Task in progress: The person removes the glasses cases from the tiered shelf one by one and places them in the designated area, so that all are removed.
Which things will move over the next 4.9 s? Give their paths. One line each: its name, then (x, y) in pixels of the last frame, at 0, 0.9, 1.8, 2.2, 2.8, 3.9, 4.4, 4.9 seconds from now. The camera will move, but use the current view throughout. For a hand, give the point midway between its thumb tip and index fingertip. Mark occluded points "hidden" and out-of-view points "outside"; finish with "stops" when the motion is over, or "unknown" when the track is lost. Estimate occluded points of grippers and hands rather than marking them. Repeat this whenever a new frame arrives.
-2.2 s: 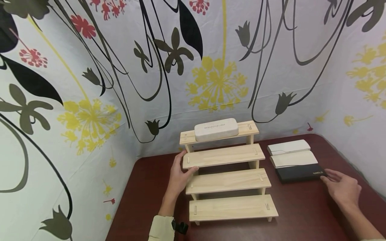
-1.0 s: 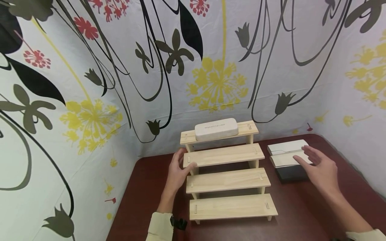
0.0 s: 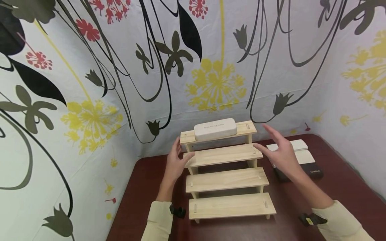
left hand: (190, 144) (190, 137) (193, 135) (193, 135) unknown
right hand: (262, 135) (246, 128) (235, 124) (233, 125) (233, 125) (234, 128) stops

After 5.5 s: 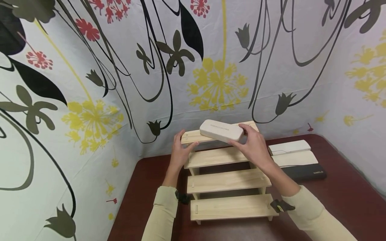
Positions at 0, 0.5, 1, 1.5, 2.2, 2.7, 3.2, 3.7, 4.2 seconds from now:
white rounded glasses case with gold lettering: (222, 131) (223, 132) (224, 133) (229, 137) (238, 149) (247, 160) (257, 168) (264, 172) (270, 176)
right hand: (238, 133) (239, 134) (240, 135) (245, 139) (257, 150) (267, 161) (278, 168) (285, 172) (292, 176)

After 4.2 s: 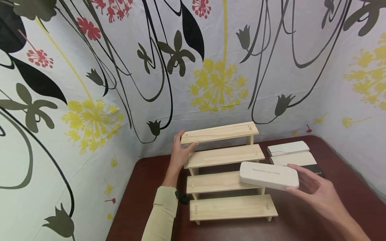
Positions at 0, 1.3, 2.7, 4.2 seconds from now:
white rounded glasses case with gold lettering: (270, 176) (297, 186) (305, 192) (309, 194)
right hand: (292, 176) (321, 187) (326, 189) (330, 191)

